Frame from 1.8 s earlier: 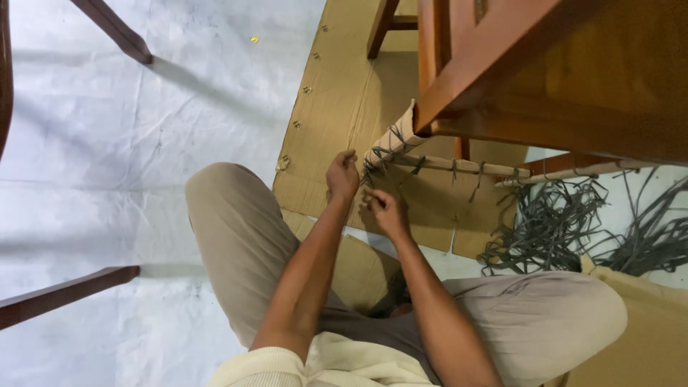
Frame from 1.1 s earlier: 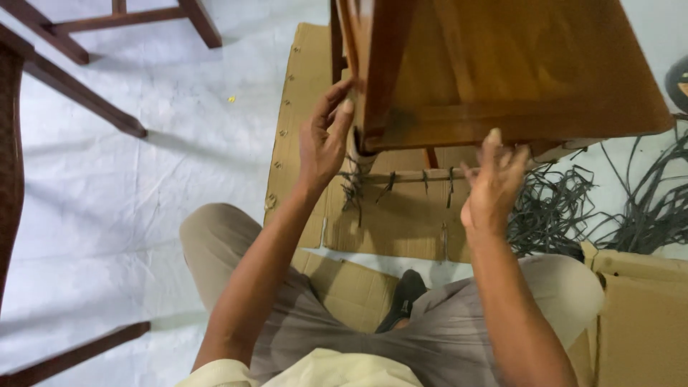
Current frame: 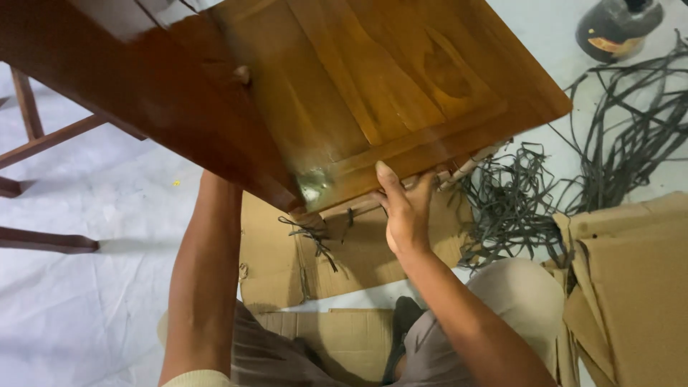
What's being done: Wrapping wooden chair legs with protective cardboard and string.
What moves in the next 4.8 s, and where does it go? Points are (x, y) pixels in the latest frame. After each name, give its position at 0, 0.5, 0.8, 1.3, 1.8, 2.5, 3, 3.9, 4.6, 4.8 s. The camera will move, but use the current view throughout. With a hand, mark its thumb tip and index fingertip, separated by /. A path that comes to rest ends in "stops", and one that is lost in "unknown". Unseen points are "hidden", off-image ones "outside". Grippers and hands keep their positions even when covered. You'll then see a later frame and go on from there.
glossy wooden chair: (323, 97) (317, 75) (326, 53) (371, 24) (368, 33) (341, 65) (362, 67) (383, 41) (351, 51) (337, 60)
large flat stapled cardboard sheet: (339, 242) (341, 232) (349, 219) (351, 167) (347, 179) (331, 222) (318, 215) (342, 176) (347, 160) (346, 173)
left hand: (259, 87)/(270, 75) (246, 54)/(264, 40) (225, 17)/(249, 3) outside (290, 43)/(285, 54) (315, 133)/(280, 136) (213, 138)/(216, 119) (251, 112)/(258, 100) (301, 161)/(298, 144) (323, 190)/(321, 171)
right hand: (383, 170)/(412, 150) (371, 152)/(413, 127) (387, 124)/(423, 99) (457, 45)/(460, 29) (484, 42)/(481, 29) (468, 63)/(471, 52) (460, 160)/(470, 138) (498, 64)/(519, 59) (467, 73)/(488, 37) (460, 70)/(476, 47)

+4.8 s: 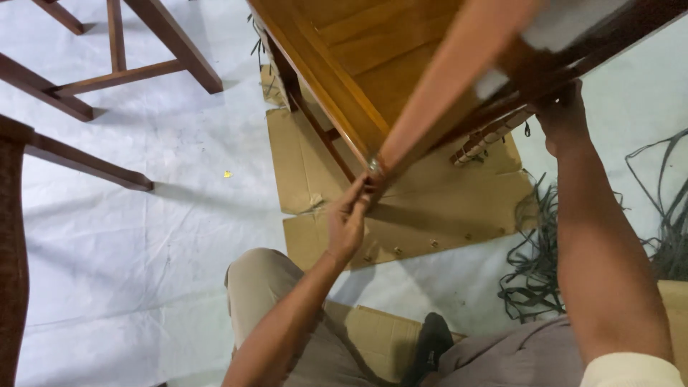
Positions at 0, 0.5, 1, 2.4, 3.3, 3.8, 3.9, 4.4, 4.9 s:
glossy wooden chair: (409, 65) (409, 88) (357, 128) stops
large flat stapled cardboard sheet: (392, 183) (382, 195) stops
curled corrugated cardboard strip: hidden hidden hidden (535, 336) (500, 319) (474, 299) (472, 296) (452, 299) (460, 272)
folded brown cardboard strip: hidden hidden hidden (552, 351) (515, 347) (498, 315) (498, 313) (486, 304) (474, 333)
left hand: (364, 195)/(366, 176) (394, 220)/(377, 188) (442, 282)/(444, 267) (442, 303)/(445, 287) (474, 300)/(473, 260) (443, 248)/(443, 245) (440, 241)/(440, 238) (437, 268)/(437, 256) (463, 292)/(457, 253)
right hand: (534, 92)/(557, 70) (443, 204)/(453, 197) (432, 269)/(435, 253) (517, 335)/(540, 350) (516, 338)/(518, 325) (503, 340)/(508, 336) (498, 338)/(503, 335) (493, 312)/(494, 307) (463, 297)/(447, 296)

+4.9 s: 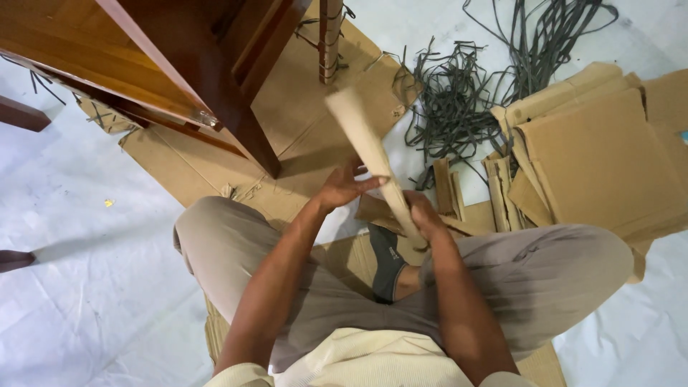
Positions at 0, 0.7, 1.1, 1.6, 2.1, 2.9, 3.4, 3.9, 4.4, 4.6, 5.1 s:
curled corrugated cardboard strip: (376, 167) (331, 156) (316, 161) (278, 171) (242, 167) (253, 166) (236, 229) stops
folded brown cardboard strip: (425, 218) (422, 211) (474, 200) stops
short dark string: hidden hidden hidden hidden hidden hidden hidden (436, 153) (432, 154) (433, 156) (419, 153)
left hand: (384, 180)/(371, 155) (349, 146)/(340, 144) (345, 161)/(336, 153) (313, 179)/(296, 163) (277, 172)/(245, 157) (287, 176)/(244, 158) (324, 201)/(305, 193) (333, 201)/(318, 187) (339, 203)/(325, 191) (344, 202)/(330, 188) (349, 204)/(336, 187)
right hand: (403, 195)/(392, 202) (407, 222)/(405, 216) (405, 203)/(415, 201) (303, 195)/(296, 163) (284, 182)/(289, 153) (300, 191)/(308, 154) (371, 186)/(382, 170) (418, 158)/(431, 150) (414, 165)/(416, 159) (423, 167)/(427, 159) (421, 171)/(419, 163)

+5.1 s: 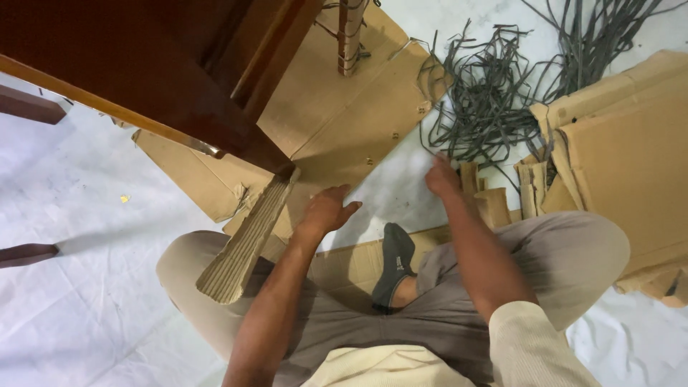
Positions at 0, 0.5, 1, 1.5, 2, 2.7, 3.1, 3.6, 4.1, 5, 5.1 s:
curled corrugated cardboard strip: (247, 239) (247, 239) (247, 239) (246, 230) (235, 176) (243, 166) (256, 157) (260, 162) (251, 173) (260, 167) (263, 167)
short dark string: (432, 151) (359, 167) (343, 179) (333, 185) (300, 170) (304, 135) (300, 141) (290, 152) (269, 159) stops
left hand: (358, 205)/(346, 186) (345, 189)/(349, 168) (339, 176)/(335, 149) (348, 181)/(348, 169) (281, 167)/(244, 157) (299, 146)/(283, 132) (306, 143)/(291, 128) (303, 154)/(281, 125) (271, 172)/(248, 132) (255, 159)/(258, 158) (256, 161)/(259, 159)
right hand: (433, 169)/(432, 161) (361, 184)/(354, 173) (347, 187)/(345, 182) (294, 223)/(285, 211) (303, 169)/(310, 163) (332, 126)/(325, 119) (308, 132)/(301, 128) (274, 168)/(271, 141) (267, 168)/(267, 143) (274, 161)/(287, 136) (283, 158)/(299, 134)

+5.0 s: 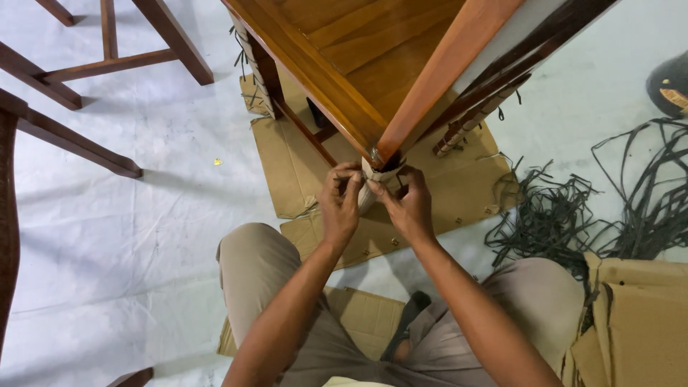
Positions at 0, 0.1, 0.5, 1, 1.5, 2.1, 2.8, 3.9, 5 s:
left hand: (356, 175)/(357, 175) (355, 177)/(357, 176) (352, 176)/(353, 173) (353, 181)/(353, 181) (356, 184)/(355, 185) (365, 187)/(363, 187) (373, 207)/(369, 195) (363, 187)/(362, 187) (364, 180)/(369, 180)
right hand: (373, 183)/(390, 168) (376, 184)/(396, 170) (370, 179)/(387, 174) (363, 180)/(383, 172) (379, 188)/(375, 191) (382, 179)/(381, 182) (377, 185)/(376, 184) (374, 187)/(374, 182) (379, 187)/(380, 181)

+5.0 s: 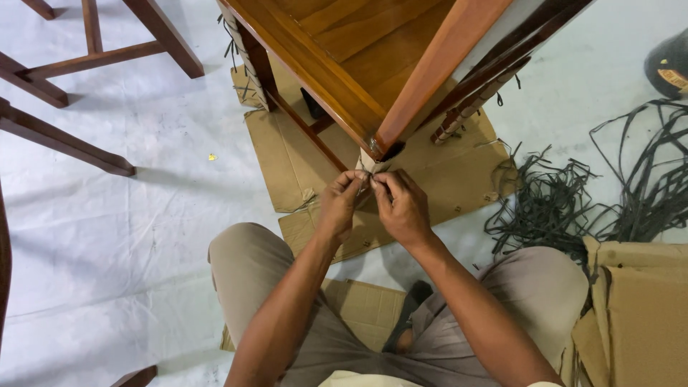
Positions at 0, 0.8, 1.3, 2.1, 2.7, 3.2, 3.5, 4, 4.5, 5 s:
left hand: (360, 177)/(365, 177) (362, 188)/(360, 178) (357, 185)/(353, 183) (357, 191)/(359, 185) (362, 185)/(366, 170) (365, 181)/(365, 173) (364, 179)/(363, 172) (361, 178)/(363, 170) (364, 178)/(363, 175) (356, 165)/(352, 169)

